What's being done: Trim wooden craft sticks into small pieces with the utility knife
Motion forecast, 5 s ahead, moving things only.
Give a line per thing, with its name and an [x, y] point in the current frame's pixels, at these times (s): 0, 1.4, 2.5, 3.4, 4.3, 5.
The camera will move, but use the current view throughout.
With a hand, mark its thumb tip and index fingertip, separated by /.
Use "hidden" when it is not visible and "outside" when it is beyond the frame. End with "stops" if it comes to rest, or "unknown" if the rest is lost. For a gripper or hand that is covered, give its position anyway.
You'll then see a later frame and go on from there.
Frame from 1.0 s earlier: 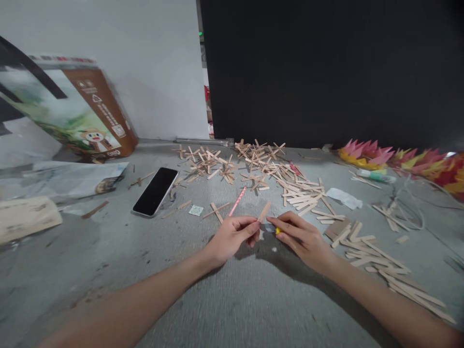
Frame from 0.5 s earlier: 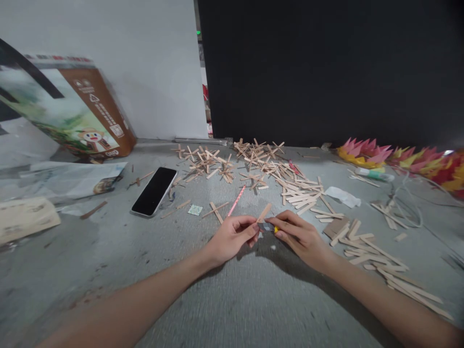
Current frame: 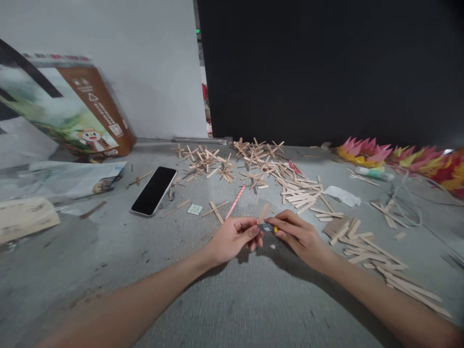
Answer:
flat wooden craft stick: [262, 217] [260, 226] [264, 226] [266, 224] [264, 223] [263, 227]
left hand: [264, 227]/[260, 240] [264, 232]/[257, 247] [268, 235]/[259, 251] [268, 233]/[263, 247] [269, 235]/[263, 243] [271, 240]/[267, 251]

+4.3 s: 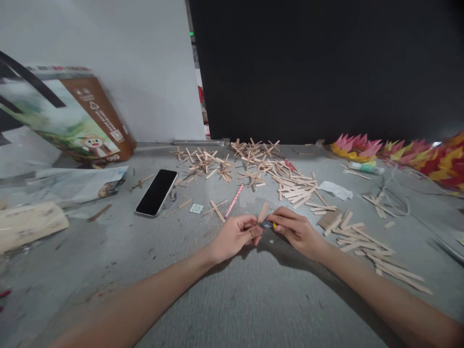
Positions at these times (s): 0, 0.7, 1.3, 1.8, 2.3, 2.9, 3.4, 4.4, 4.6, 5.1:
flat wooden craft stick: [261, 217] [261, 221] [262, 224] stops
left hand: [265, 228]/[261, 236] [267, 233]/[265, 244] [267, 234]/[262, 246] [267, 237]/[259, 250] stops

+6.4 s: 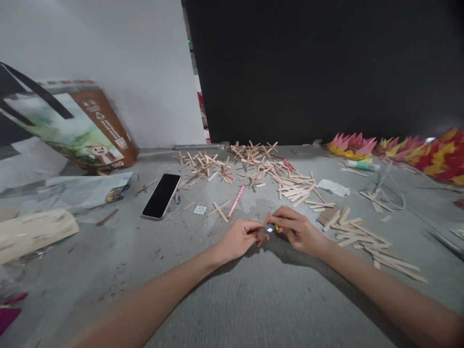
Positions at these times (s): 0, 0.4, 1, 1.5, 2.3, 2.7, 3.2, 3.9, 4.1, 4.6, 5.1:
left hand: [269, 233]/[261, 246] [269, 233]/[263, 246] [270, 231]/[266, 244] [270, 231]/[264, 245] [269, 228]/[265, 242] [268, 228]/[263, 243] [269, 231]/[261, 244] [268, 225]/[266, 238] [263, 220]/[263, 234] [267, 224]/[265, 229] [267, 231]/[259, 231]
right hand: [282, 224]/[266, 224] [282, 224]/[266, 224] [281, 223]/[266, 224] [281, 223]/[266, 223] [281, 222]/[265, 221] [280, 222]/[265, 222] [280, 223]/[264, 222] [279, 225]/[266, 219] [285, 221]/[273, 217] [274, 225]/[272, 221] [265, 225]/[269, 232]

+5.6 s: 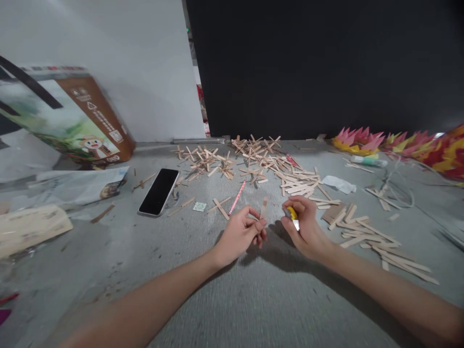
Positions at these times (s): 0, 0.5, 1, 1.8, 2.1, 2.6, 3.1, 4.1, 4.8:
yellow and black utility knife: [292, 216] [280, 223] stops
left hand: [269, 219]/[260, 222] [268, 219]/[260, 224] [270, 221]/[265, 235] [272, 228]/[264, 245] [272, 228]/[265, 245] [271, 226]/[265, 244] stops
right hand: [285, 218]/[288, 202] [281, 226]/[269, 220] stops

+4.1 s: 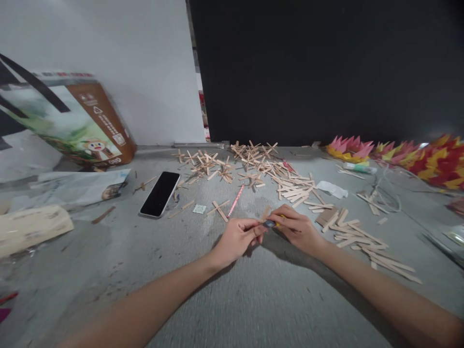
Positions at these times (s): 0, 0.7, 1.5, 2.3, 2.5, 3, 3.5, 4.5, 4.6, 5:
flat wooden craft stick: [263, 218] [262, 218] [262, 219] [262, 214] [261, 213] [247, 204] [250, 206] [265, 215] stops
left hand: [268, 226]/[261, 244] [268, 226]/[260, 244] [269, 228]/[261, 243] [266, 224]/[262, 241] [266, 222]/[263, 237] [255, 210]/[255, 216] [258, 212]/[249, 215] [266, 220]/[266, 231] stops

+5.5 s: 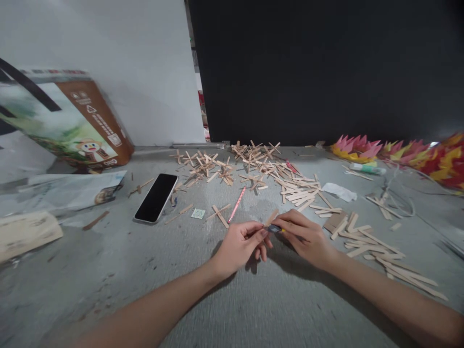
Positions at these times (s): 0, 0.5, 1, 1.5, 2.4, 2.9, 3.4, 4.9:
flat wooden craft stick: [269, 221] [270, 224] [270, 226] [270, 225] [269, 224] [270, 224] [253, 211] [271, 222]
left hand: [271, 229]/[270, 242] [270, 231]/[267, 249] [270, 231]/[266, 251] [269, 231]/[264, 251] [269, 231]/[266, 253] [271, 232]/[267, 254] [260, 219]/[261, 230] [270, 229]/[273, 240]

